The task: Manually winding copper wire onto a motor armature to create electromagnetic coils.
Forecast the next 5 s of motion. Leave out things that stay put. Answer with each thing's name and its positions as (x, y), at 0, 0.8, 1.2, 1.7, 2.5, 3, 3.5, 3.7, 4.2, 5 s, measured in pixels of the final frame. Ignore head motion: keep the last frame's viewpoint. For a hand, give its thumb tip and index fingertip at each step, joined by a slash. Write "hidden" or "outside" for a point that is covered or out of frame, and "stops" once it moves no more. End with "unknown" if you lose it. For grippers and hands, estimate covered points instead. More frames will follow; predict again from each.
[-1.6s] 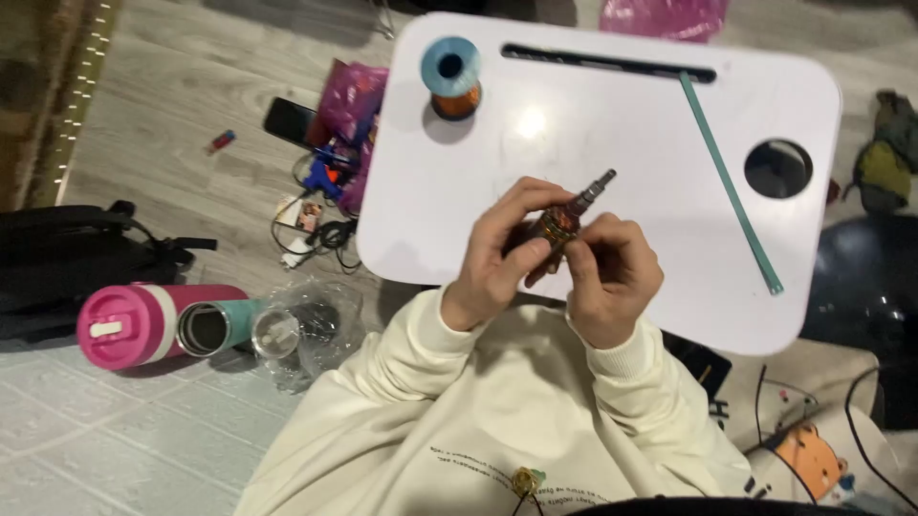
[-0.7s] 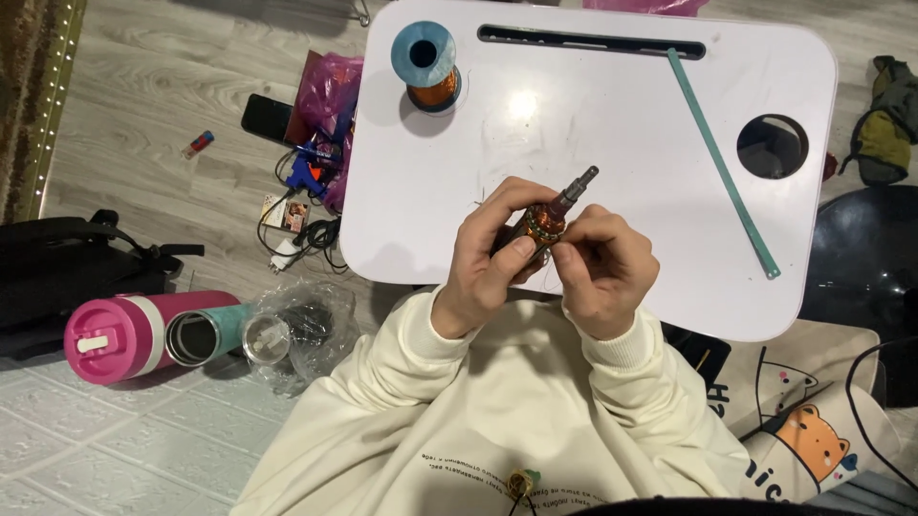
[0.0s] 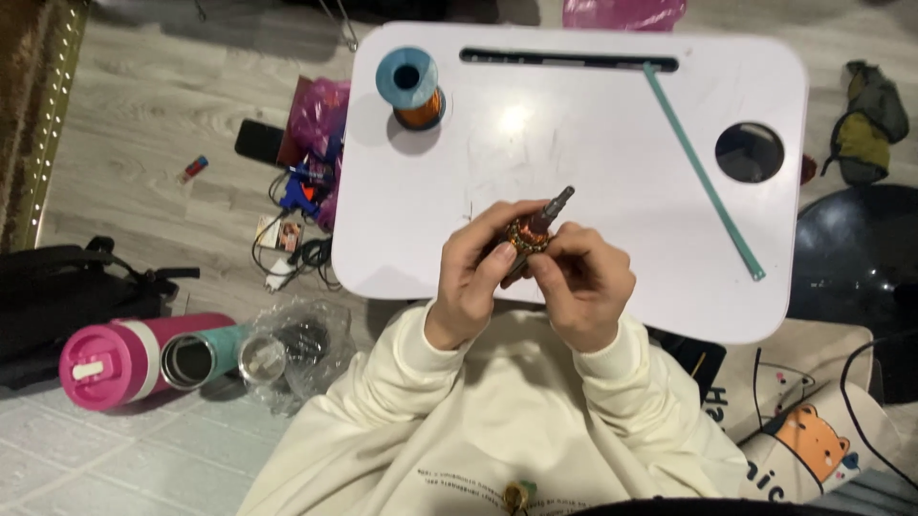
left hand: (507, 242)/(541, 206) (511, 244)/(544, 206) (515, 252)/(543, 211) (517, 259)/(547, 220) (529, 249)/(557, 188) (527, 246)/(553, 206) (512, 230)/(546, 186) (518, 237)/(547, 190) (518, 248)/(543, 203) (517, 234)/(547, 196)
right hand: (527, 254)/(539, 267) (545, 257)/(546, 260) (546, 259)/(547, 258) (540, 263)/(542, 268) (549, 253)/(552, 263) (538, 248)/(539, 263) (535, 249)/(541, 264) (534, 249)/(538, 269) (534, 252)/(540, 269) (528, 247)/(547, 263)

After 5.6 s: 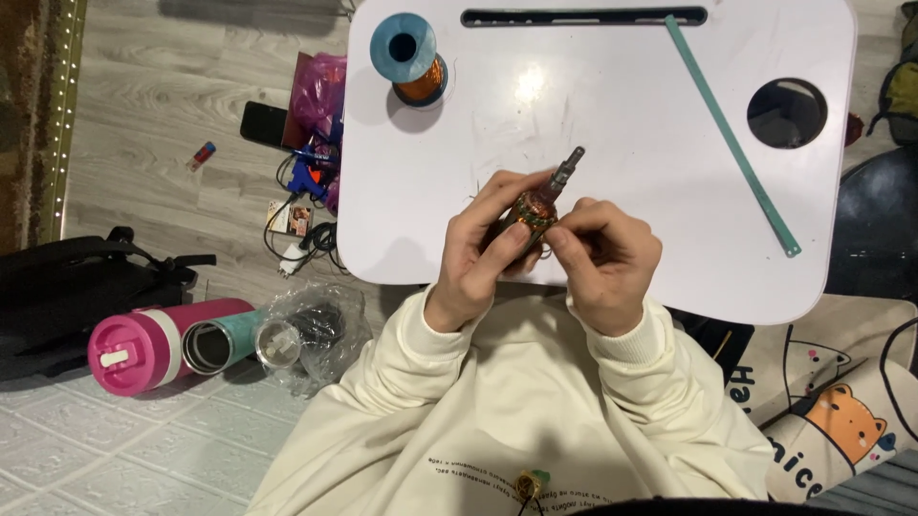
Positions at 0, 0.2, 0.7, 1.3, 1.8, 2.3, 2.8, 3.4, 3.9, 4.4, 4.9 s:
left hand: (521, 223)/(549, 174) (518, 213)/(545, 166) (524, 232)/(543, 190) (518, 228)/(541, 187) (522, 230)/(542, 188) (530, 231)/(547, 188) (531, 225)/(546, 179) (526, 221)/(551, 178) (522, 218)/(555, 165) (528, 221)/(557, 176) (551, 229)/(561, 168)

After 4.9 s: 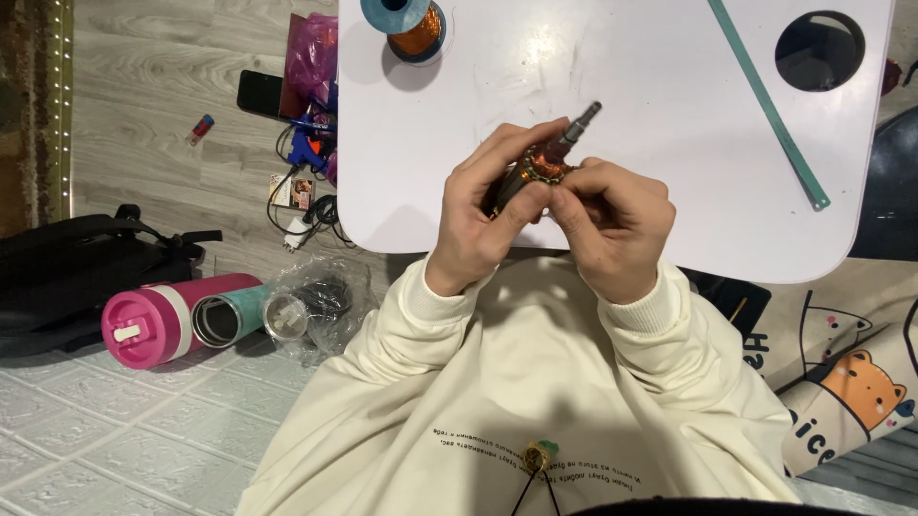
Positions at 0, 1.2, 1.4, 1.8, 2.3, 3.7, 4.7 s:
motor armature with copper windings: (536, 168) (531, 92) (530, 94) (525, 94) (514, 102) (449, 91) (454, 114)
left hand: (549, 186)/(559, 122) (559, 130)/(557, 44) (557, 131)/(560, 47) (553, 131)/(550, 51) (544, 138)/(531, 55) (511, 130)/(468, 20) (505, 150)/(478, 54)
right hand: (547, 186)/(549, 207) (565, 145)/(562, 119) (562, 139)/(552, 104) (557, 143)/(543, 106) (535, 153)/(519, 119) (562, 139)/(554, 139) (556, 158)/(556, 150)

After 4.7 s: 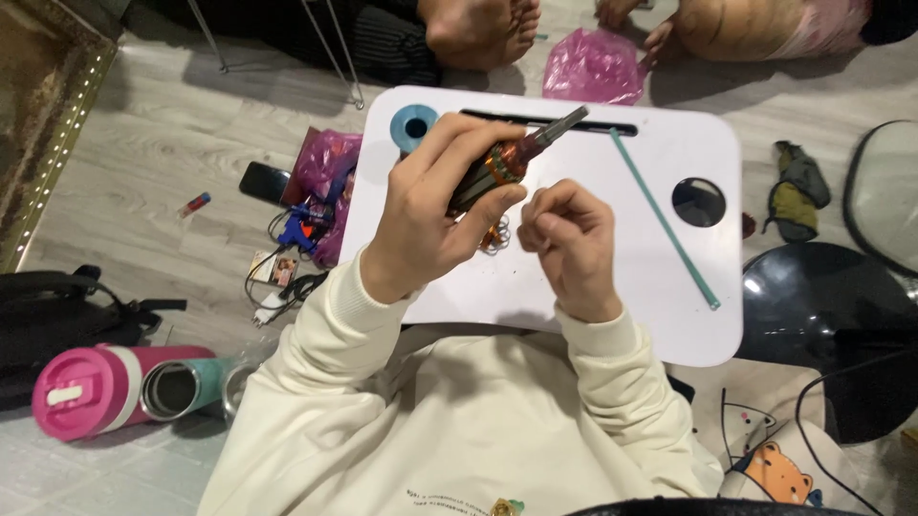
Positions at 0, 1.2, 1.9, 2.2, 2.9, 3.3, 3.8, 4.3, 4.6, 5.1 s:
motor armature with copper windings: (499, 163) (496, 166) (505, 162) (504, 163) (514, 164) (471, 151) (446, 141) (424, 134) (403, 117) (371, 105)
small looped metal bobbin with copper wire: (492, 234) (492, 234) (492, 234) (492, 234) (492, 234) (492, 234) (492, 234) (492, 234) (492, 234) (569, 248)
thin copper wire strand: hidden hidden hidden (543, 217) (569, 219) (545, 208) (532, 198) (527, 196) (519, 187) (512, 180)
left hand: (528, 190)/(520, 132) (526, 182)/(524, 118) (552, 177)/(522, 112) (551, 178)/(522, 114) (555, 179)/(528, 115) (523, 164)/(483, 97) (505, 150)/(456, 83) (483, 139)/(431, 76) (463, 125)/(404, 64) (426, 109)/(359, 51)
right hand: (539, 225)/(541, 218) (531, 211)/(529, 216) (573, 216)/(571, 211) (595, 216)/(592, 211) (629, 228)/(627, 224) (612, 222)/(612, 223) (616, 221)/(614, 221) (616, 226)/(615, 229) (614, 232)/(612, 229) (624, 233)/(622, 234)

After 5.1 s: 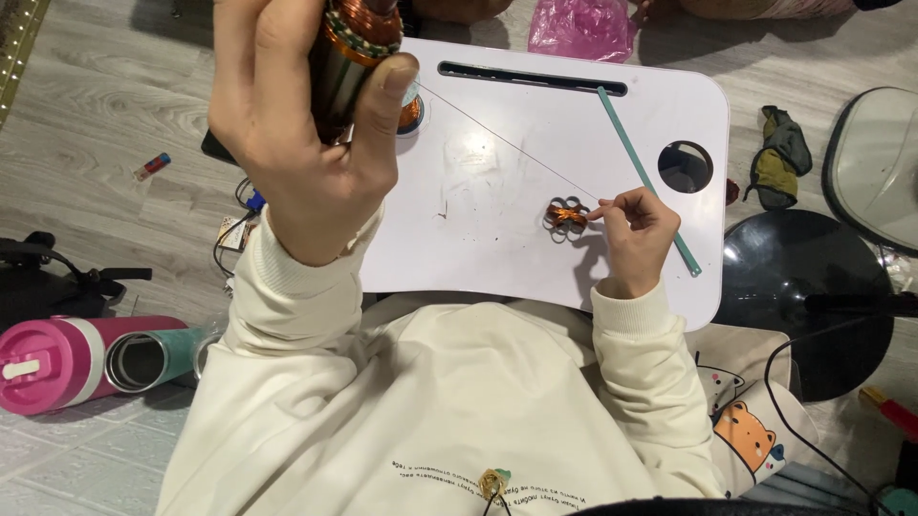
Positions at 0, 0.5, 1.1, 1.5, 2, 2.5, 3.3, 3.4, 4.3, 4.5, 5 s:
motor armature with copper windings: (354, 43) (337, 35) (303, 29) (319, 43) (334, 69) (368, 97) (396, 111) (403, 117) (435, 143) (443, 149) (442, 156)
small looped metal bobbin with copper wire: (567, 218) (585, 221) (592, 224) (587, 211) stops
thin copper wire strand: (508, 142) (502, 140) (492, 143) (511, 161) (548, 147) (579, 135) hidden hidden hidden hidden hidden
left hand: (417, 51)/outside (401, 40)/outside (366, 29)/outside (389, 55)/outside (394, 83)/outside (408, 113)/(371, 44) (440, 130)/(404, 66) (447, 136)/(418, 74) (467, 167)/(447, 106) (481, 175)/(456, 112) (472, 173)/(462, 114)
right hand: (607, 211)/(606, 211) (611, 217)/(611, 217) (606, 219)/(605, 221) (601, 239)/(612, 198) (404, 136)/(400, 104) (427, 150)/(426, 140) (489, 180)/(490, 163) (493, 184)/(482, 143) (479, 194)/(472, 181) (482, 192)/(480, 180) (493, 196)/(488, 203)

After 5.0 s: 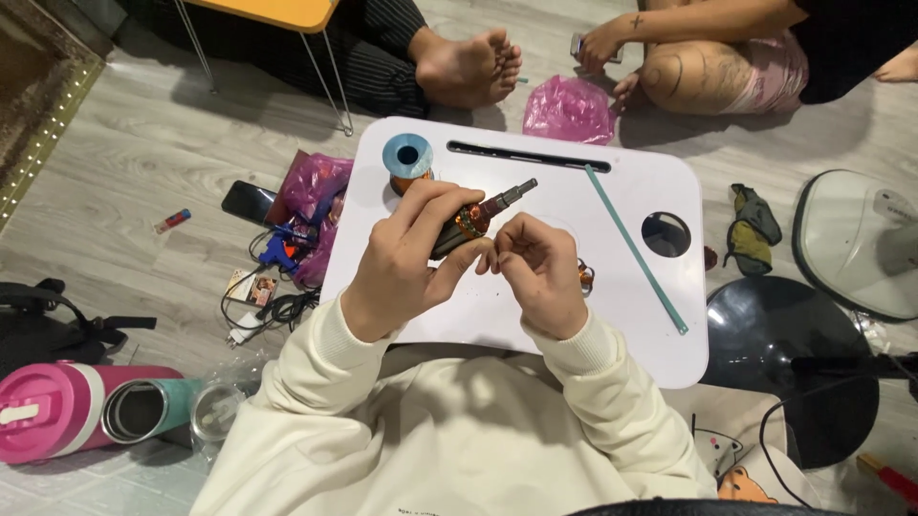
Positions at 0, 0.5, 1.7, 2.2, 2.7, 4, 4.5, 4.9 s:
motor armature with copper windings: (466, 222) (461, 223) (453, 199) (454, 200) (459, 215) (434, 196) (445, 196) (447, 198)
thin copper wire strand: hidden hidden hidden (509, 282) hidden (484, 254) (490, 265) (497, 273)
left hand: (491, 237)/(484, 190) (486, 235)/(478, 191) (485, 221)/(468, 170) (484, 223)/(465, 171) (486, 230)/(475, 179) (470, 213)/(449, 163) (482, 212)/(460, 161) (484, 216)/(460, 165)
right hand: (502, 257)/(498, 263) (506, 263)/(504, 271) (493, 237)/(485, 213) (496, 241)/(501, 233) (513, 243)/(513, 252) (514, 272)/(510, 214) (477, 237)/(482, 226) (497, 240)/(488, 237)

